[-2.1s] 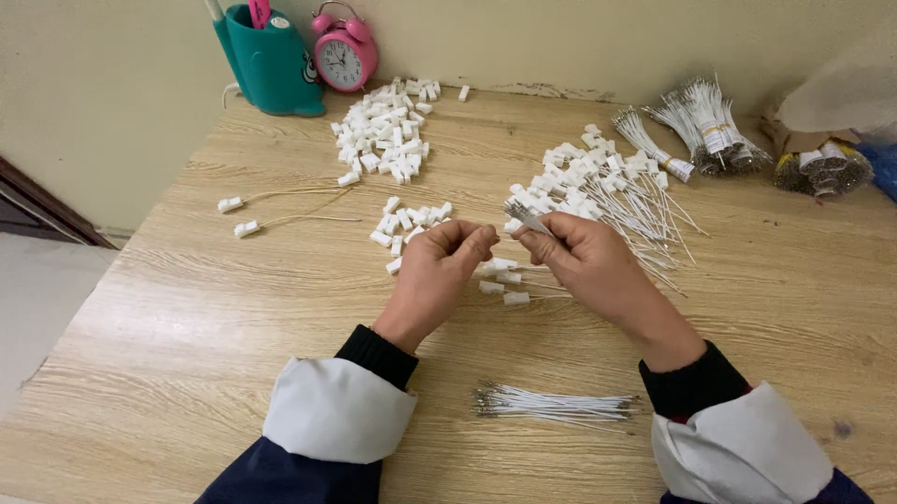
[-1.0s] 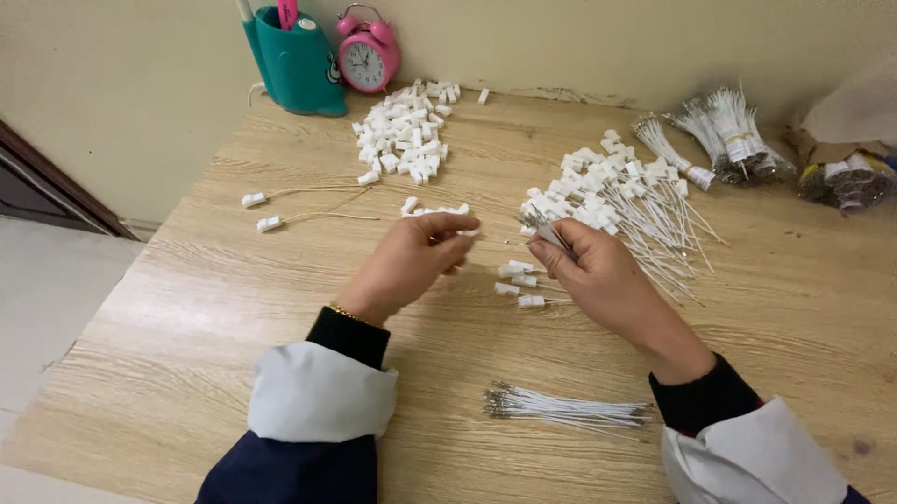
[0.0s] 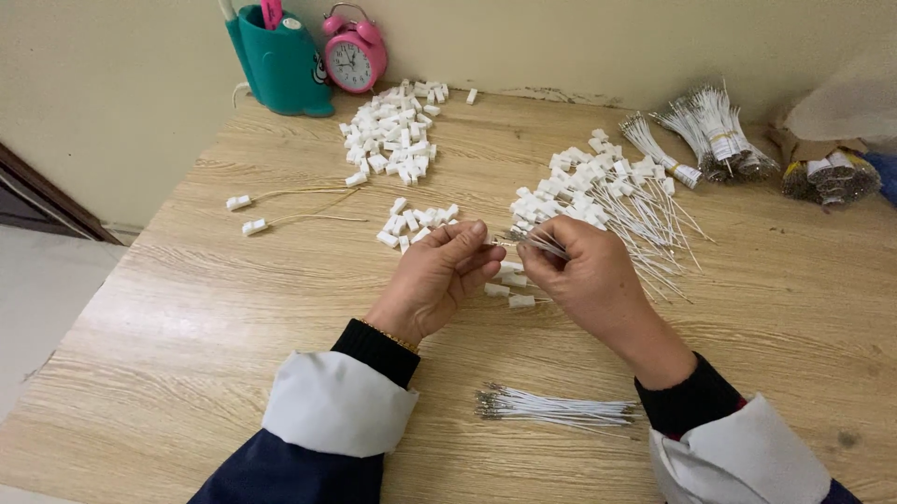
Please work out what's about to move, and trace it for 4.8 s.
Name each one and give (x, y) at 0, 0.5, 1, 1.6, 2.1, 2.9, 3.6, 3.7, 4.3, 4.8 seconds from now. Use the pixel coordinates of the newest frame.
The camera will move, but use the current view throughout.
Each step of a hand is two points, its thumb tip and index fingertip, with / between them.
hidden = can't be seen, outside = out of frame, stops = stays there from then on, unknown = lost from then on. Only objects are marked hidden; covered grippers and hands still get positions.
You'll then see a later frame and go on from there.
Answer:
bunch of white wires with metal tips: (541, 244) (541, 246) (530, 250) (557, 214) (530, 244) (540, 234) (540, 232) (539, 232) (547, 227) (543, 237)
small white plastic connector: (489, 239) (492, 241) (501, 249) (514, 268) (509, 265) (509, 265) (509, 265) (509, 265) (509, 265) hidden
small white plastic connector: hidden hidden hidden hidden hidden (406, 247) (404, 234) (407, 237) (417, 227) (493, 243)
left hand: (482, 223)/(478, 233) (484, 224)/(482, 235) (496, 234)/(492, 242) (509, 261)/(502, 255) (511, 237)/(511, 234) (511, 236)/(511, 240) (417, 244)/(406, 228) (413, 247)/(406, 231) (428, 236)/(425, 219) (488, 231)/(485, 233)
right hand: (526, 253)/(529, 253) (522, 255)/(524, 253) (518, 261)/(515, 252) (552, 228)/(547, 240) (521, 253)/(537, 285) (527, 235)/(526, 249) (525, 242)/(527, 247) (526, 243)/(526, 248) (528, 241)/(528, 242) (527, 252)/(527, 250)

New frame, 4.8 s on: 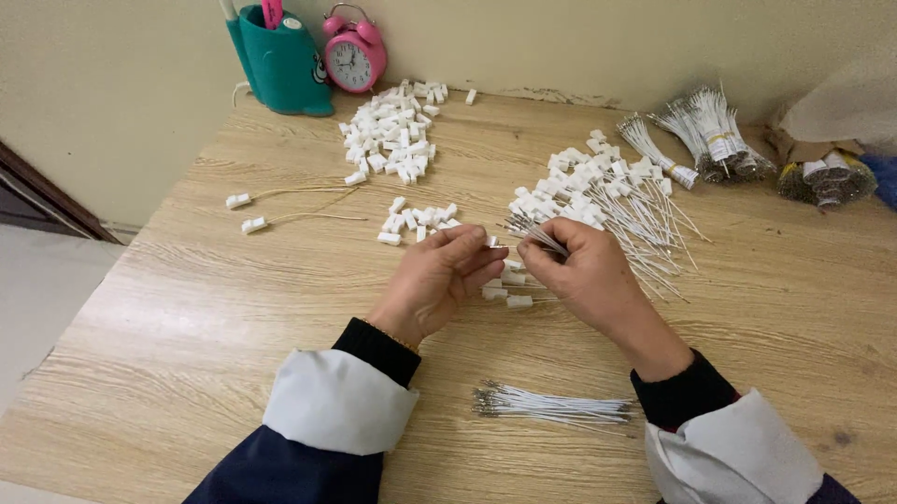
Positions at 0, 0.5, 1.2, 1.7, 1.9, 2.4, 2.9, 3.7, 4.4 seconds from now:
bunch of white wires with metal tips: (541, 237) (543, 234) (541, 234) (530, 242) (529, 242) (550, 214) (529, 222) (522, 234) (546, 234)
small white plastic connector: (492, 242) (491, 240) (492, 238) (501, 244) (505, 247) (512, 265) (510, 263) (510, 263) hidden
small white plastic connector: (388, 238) (388, 238) (388, 238) (388, 238) (388, 238) (388, 238) (394, 234) (440, 236) (490, 238)
left hand: (486, 230)/(484, 232) (481, 228)/(477, 230) (479, 226)/(479, 228) (494, 234)/(490, 236) (499, 238)/(495, 240) (506, 263)/(490, 253) (404, 240)/(398, 230) (497, 237)/(495, 234) (473, 224)/(484, 223)
right hand: (526, 251)/(526, 249) (531, 250)/(532, 253) (529, 251)/(534, 252) (520, 252)/(523, 252) (521, 255)/(520, 252) (544, 224)/(534, 227) (537, 236)/(533, 250) (530, 244)/(524, 248) (529, 254)/(532, 249)

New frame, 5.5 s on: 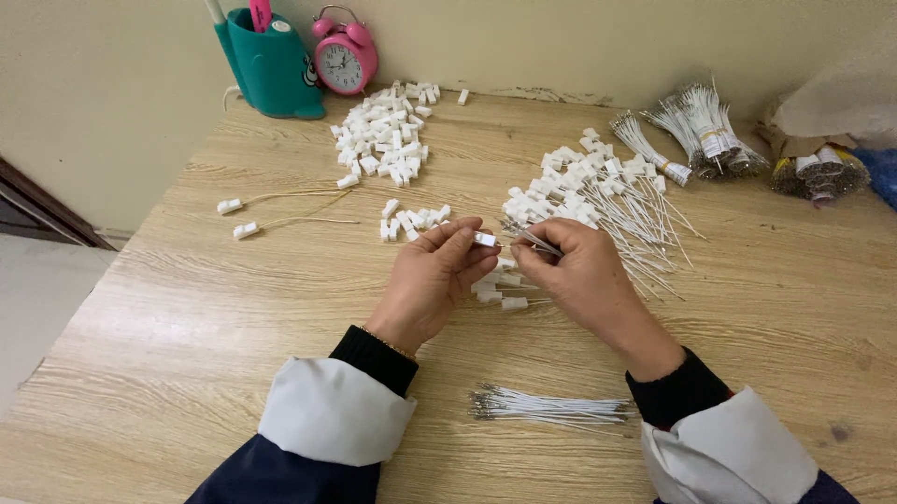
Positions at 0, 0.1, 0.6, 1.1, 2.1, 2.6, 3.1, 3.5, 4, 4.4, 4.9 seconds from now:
bunch of white wires with metal tips: (537, 241) (538, 239) (537, 237) (529, 237) (548, 204) (530, 212) (513, 234) (510, 239) (539, 221) (534, 231) (536, 233)
small white plastic connector: (485, 239) (486, 239) (483, 237) (488, 239) (499, 261) (499, 261) hidden hidden hidden hidden hidden
left hand: (469, 231)/(477, 223) (472, 232)/(479, 224) (466, 231)/(475, 222) (471, 235)/(480, 224) (474, 249)/(481, 240) (417, 248)/(422, 235) (473, 238)/(484, 225) (488, 234)/(493, 234) (479, 238)/(481, 220) (468, 226)/(487, 232) (472, 224)/(489, 232)
right hand: (516, 253)/(517, 250) (518, 252)/(520, 248) (517, 251)/(518, 248) (516, 254)/(516, 252) (540, 209)/(527, 214) (529, 221)/(528, 236) (516, 245)/(519, 253) (511, 250)/(513, 256) (523, 235)/(524, 232) (524, 248)/(519, 252) (526, 245)/(523, 246)

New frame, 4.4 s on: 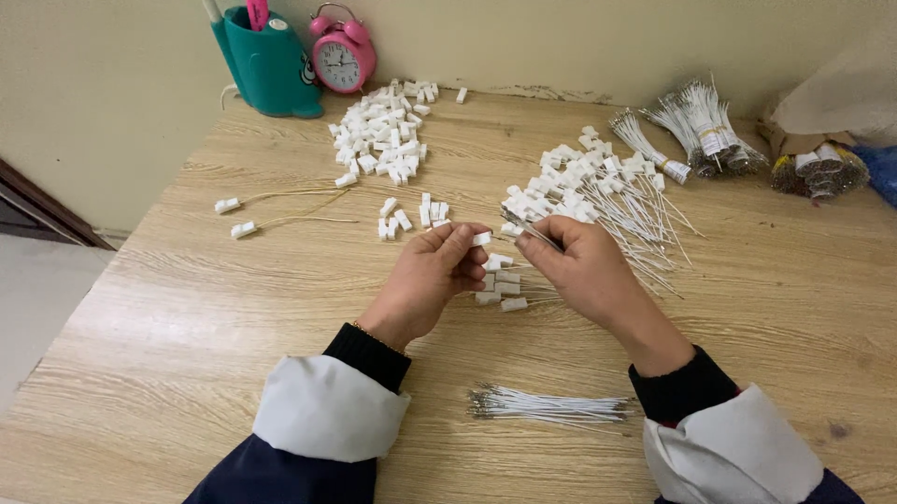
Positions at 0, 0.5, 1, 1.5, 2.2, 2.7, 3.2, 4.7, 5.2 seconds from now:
bunch of white wires with metal tips: (533, 230) (535, 232) (528, 238) (528, 243) (577, 180) (558, 192) (508, 237) (541, 223) (548, 229)
small white plastic connector: (481, 239) (483, 240) (492, 248) (497, 253) (505, 262) (501, 259) (501, 259) hidden hidden
left hand: (466, 225)/(486, 231) (470, 223)/(488, 231) (484, 233)/(493, 236) (490, 238)/(495, 244) (502, 267)/(502, 261) (443, 241)/(437, 223) (480, 237)/(479, 220) (482, 241)/(491, 229) (481, 239)/(492, 231)
right hand: (523, 247)/(518, 251) (525, 244)/(522, 245) (521, 252)/(516, 250) (517, 255)/(510, 256) (566, 185)/(552, 196) (557, 200)/(545, 209) (517, 247)/(514, 249) (527, 244)/(527, 246) (529, 247)/(530, 247)

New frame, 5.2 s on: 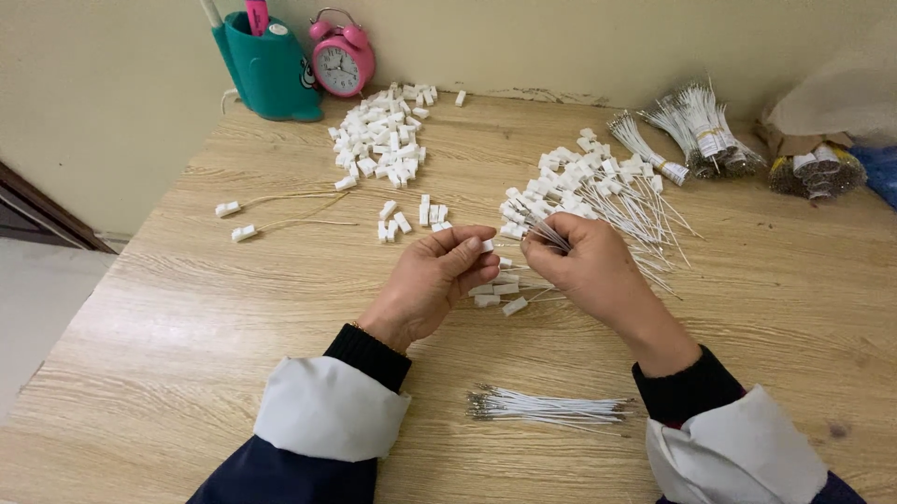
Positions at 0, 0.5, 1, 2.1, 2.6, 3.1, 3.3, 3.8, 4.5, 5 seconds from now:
bunch of white wires with metal tips: (545, 231) (543, 235) (536, 241) (538, 212) (523, 229) (522, 227) (522, 225) (520, 236) (543, 229) (547, 234)
small white plastic connector: (486, 246) (492, 246) (497, 251) (502, 262) (502, 262) hidden hidden hidden hidden hidden
small white plastic connector: hidden hidden hidden hidden (479, 244) (489, 254) (491, 253) (493, 256) (492, 245) (483, 236)
left hand: (479, 241)/(490, 233) (482, 239)/(487, 235) (489, 242)/(492, 238) (455, 236)/(454, 226) (479, 228)/(485, 219) (487, 233)/(494, 231) (492, 232)/(498, 235) (494, 235)/(497, 237) (478, 228)/(488, 230) (466, 227)/(477, 225)
right hand: (526, 249)/(528, 248) (524, 251)/(522, 249) (517, 256)/(515, 252) (540, 217)/(535, 235) (520, 236)/(517, 242) (517, 231)/(511, 241) (521, 233)/(516, 240) (521, 242)/(519, 243) (525, 240)/(528, 239) (529, 247)/(529, 247)

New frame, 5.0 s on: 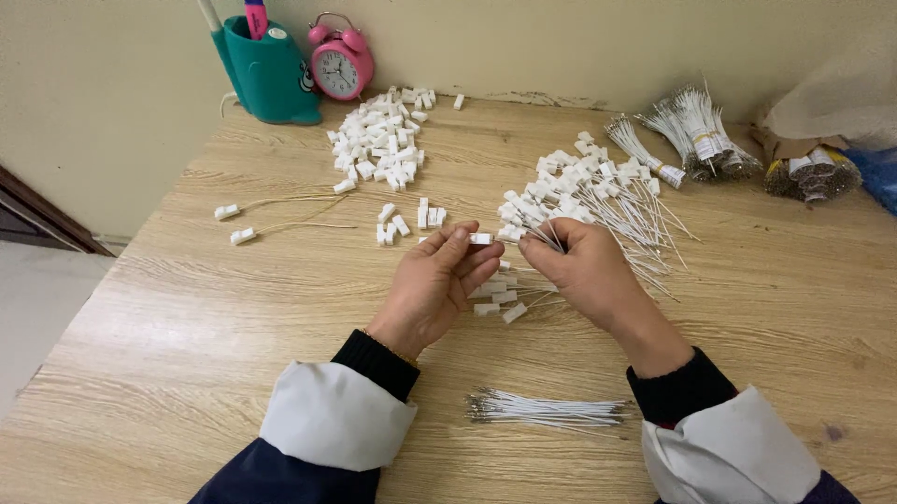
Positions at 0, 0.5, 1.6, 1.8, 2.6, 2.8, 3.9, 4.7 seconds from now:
bunch of white wires with metal tips: (544, 237) (542, 240) (531, 246) (527, 248) (516, 230) (509, 241) (540, 240) (542, 242)
small white plastic connector: (481, 239) (482, 241) (497, 251) (498, 258) (493, 254) hidden hidden hidden
small white plastic connector: hidden hidden (428, 241) hidden hidden hidden (480, 239) (486, 240)
left hand: (463, 230)/(475, 228) (465, 231)/(475, 227) (483, 240)/(491, 238) (448, 226)/(449, 213) (458, 248)/(455, 240) (481, 235)/(484, 228) (471, 232)/(463, 225) (480, 240)/(479, 221)
right hand: (526, 250)/(526, 250) (521, 254)/(522, 255) (518, 261)/(515, 257) (524, 263)/(521, 261) (523, 231)/(512, 251) (514, 236)/(508, 264) (523, 250)/(520, 254) (523, 249)/(524, 253)

